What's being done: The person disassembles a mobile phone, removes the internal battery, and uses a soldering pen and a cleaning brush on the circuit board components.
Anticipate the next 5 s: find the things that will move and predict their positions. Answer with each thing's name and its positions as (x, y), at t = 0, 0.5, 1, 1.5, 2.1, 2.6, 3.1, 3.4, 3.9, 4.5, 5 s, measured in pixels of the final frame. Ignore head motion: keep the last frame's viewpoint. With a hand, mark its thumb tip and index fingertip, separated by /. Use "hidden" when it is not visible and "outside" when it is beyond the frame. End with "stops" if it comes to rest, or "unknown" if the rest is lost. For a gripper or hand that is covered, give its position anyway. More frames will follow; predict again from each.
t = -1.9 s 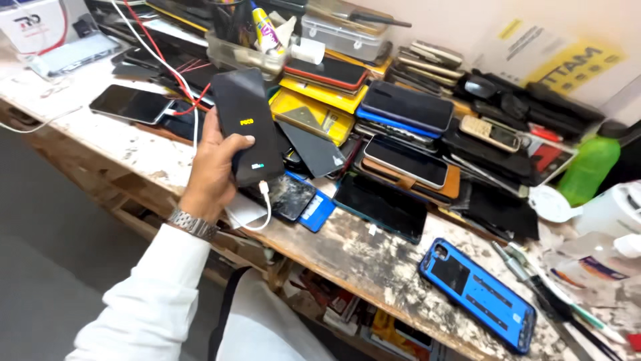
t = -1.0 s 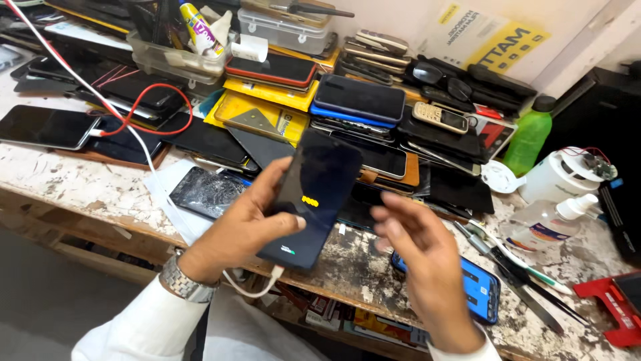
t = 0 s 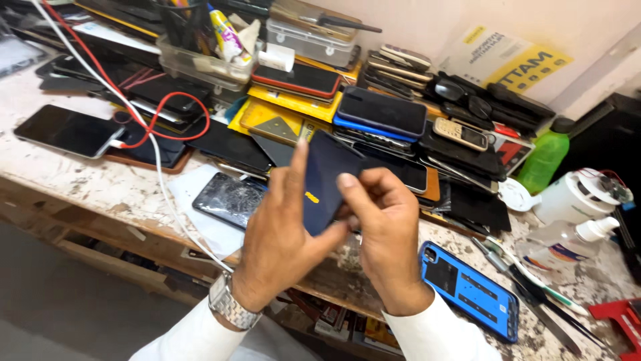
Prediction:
POCO smartphone with back cover off: (325, 186) (223, 186) (226, 204) (203, 188) (353, 276) (395, 299) (400, 291) (397, 291) (398, 293) (402, 297) (388, 269)
white charging cable: (160, 180) (276, 257) (271, 255) (286, 264) (273, 228) stops
left hand: (343, 226)/(294, 143) (205, 190)/(237, 149) (200, 205)/(231, 158) (177, 187)/(202, 146) (321, 240)/(381, 251) (379, 257)/(423, 287) (389, 247)/(430, 278) (392, 246)/(430, 278) (396, 250)/(427, 287) (407, 259)/(429, 314) (375, 232)/(410, 252)
right hand: (345, 177)/(347, 182) (309, 189)/(302, 175) (274, 258)/(286, 248) (285, 228)/(294, 226) (380, 254)/(381, 244) (421, 288)/(420, 275) (427, 284)/(424, 270) (430, 281)/(424, 270) (427, 283)/(429, 274) (438, 293)/(432, 282) (494, 273)/(502, 270)

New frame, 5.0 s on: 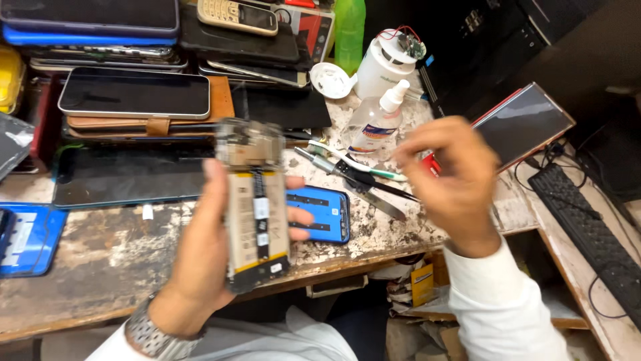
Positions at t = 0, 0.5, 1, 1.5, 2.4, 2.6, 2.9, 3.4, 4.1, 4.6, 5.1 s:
POCO smartphone with back cover off: (254, 205) (235, 181) (253, 170) (250, 163) (251, 159) (258, 160) (255, 155) (254, 155) (260, 152) (260, 158) (285, 175)
small silver screwdriver: (322, 163) (330, 163) (369, 167) (365, 224) (339, 219) (347, 217) (344, 215) (341, 217) (349, 215) (372, 210) (368, 224)
left hand: (209, 163)/(285, 162) (166, 150)/(261, 138) (185, 138)/(280, 133) (187, 139)/(273, 124) (200, 131)/(279, 131) (207, 131)/(282, 130) (206, 128)/(284, 130) (207, 126)/(280, 124) (213, 119)/(284, 119) (218, 126)/(288, 128) (250, 138)/(310, 156)
right hand: (393, 157)/(401, 152) (347, 175)/(350, 163) (368, 175)/(386, 121) (361, 232)/(378, 209) (342, 239)/(341, 220) (345, 231)/(344, 207) (344, 226)/(345, 201) (344, 220)/(343, 189) (338, 227)/(348, 202) (371, 226)/(366, 213) (373, 239)/(377, 222)

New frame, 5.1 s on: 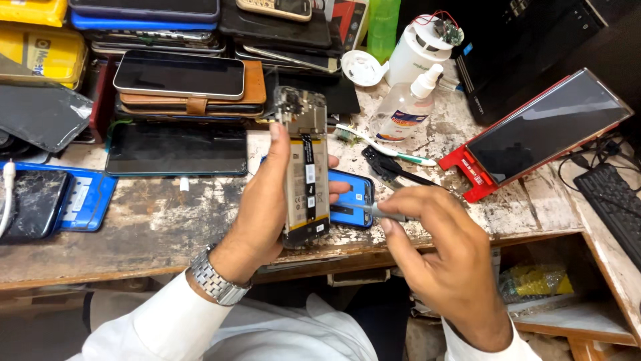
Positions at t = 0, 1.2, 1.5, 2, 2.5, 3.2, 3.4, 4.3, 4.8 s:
POCO smartphone with back cover off: (303, 166) (286, 152) (286, 154) (280, 150) (279, 151) (311, 174) (298, 175) (330, 198) hidden
small silver screwdriver: (381, 211) (339, 221) (348, 222) (346, 217) (338, 221) (381, 212) (406, 202) (397, 188) hidden
left hand: (271, 131)/(328, 150) (243, 124)/(312, 131) (243, 123)/(309, 130) (236, 121)/(307, 130) (235, 117)/(306, 125) (286, 138)/(333, 159) (268, 142)/(311, 146) (329, 181)/(313, 167) outside
right hand: (386, 225)/(388, 208) (347, 248)/(340, 224) (343, 242)/(351, 202) (353, 224)/(350, 196) (344, 228)/(347, 211) (378, 223)/(379, 207) (399, 207)/(409, 195) (395, 193)/(403, 182) (523, 279)/(531, 270)

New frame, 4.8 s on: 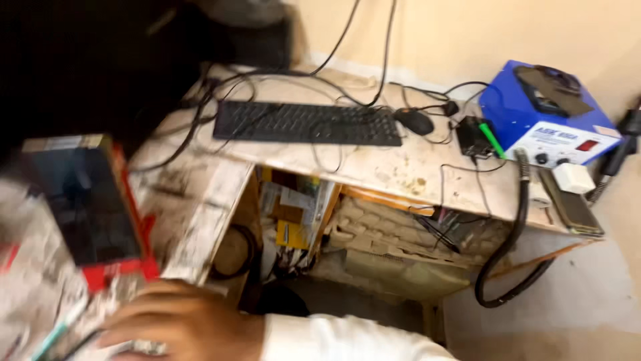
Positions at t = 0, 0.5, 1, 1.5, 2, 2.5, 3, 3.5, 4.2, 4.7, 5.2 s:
thin black power cord with bare wire ends: (441, 165) (441, 165) (420, 92) (433, 63) (439, 61) outside outside outside outside outside outside
left hand: (229, 313)/(216, 291) (346, 169)/(348, 165) (372, 146)/(377, 145) (383, 133)/(383, 131) (374, 145)/(378, 142) (379, 40)/(384, 44) (376, 31)/(380, 38) (369, 32)/(374, 40) (367, 34)/(374, 40) (370, 30)/(376, 35) (371, 29)/(375, 36)
right hand: (119, 358)/(116, 340) (373, 164)/(380, 154) (388, 169)/(386, 167) (408, 150)/(396, 152) (404, 110)/(402, 105) (389, 100)/(384, 94) (385, 17)/(381, 23) (379, 14)/(377, 20) (377, 16)/(376, 24) (384, 11)/(380, 19) (382, 14)/(378, 23)

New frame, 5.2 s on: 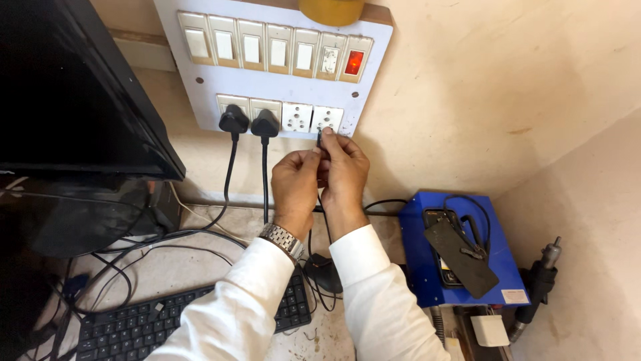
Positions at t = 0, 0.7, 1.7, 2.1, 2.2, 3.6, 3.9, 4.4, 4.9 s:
thin black power cord with bare wire ends: (322, 211) (324, 202) (322, 201) (329, 199) (330, 199) (324, 200) (326, 200) (330, 213) (330, 213)
left hand: (315, 151)/(322, 159) (316, 151)/(322, 155) (317, 150)/(324, 156) (318, 142)/(325, 148) (319, 139)/(326, 146) (322, 141)/(326, 143) (323, 144)/(326, 145) (305, 163)/(307, 157) outside
right hand: (329, 130)/(325, 139) (365, 122)/(374, 125) (341, 135)/(347, 137) (341, 135)/(346, 137) (340, 135)/(346, 136) (362, 134)/(372, 139) (389, 141)/(399, 147) (353, 80)/(384, 83) (382, 153)/(406, 162)

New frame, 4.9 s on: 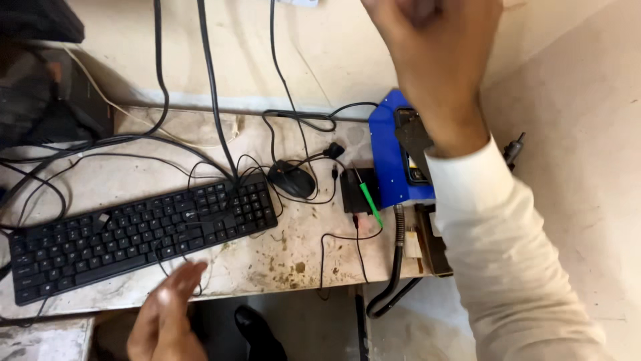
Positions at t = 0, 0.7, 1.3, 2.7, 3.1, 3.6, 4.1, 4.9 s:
left hand: (167, 296)/(183, 278) outside outside unknown
right hand: (378, 1)/(408, 18) outside outside unknown

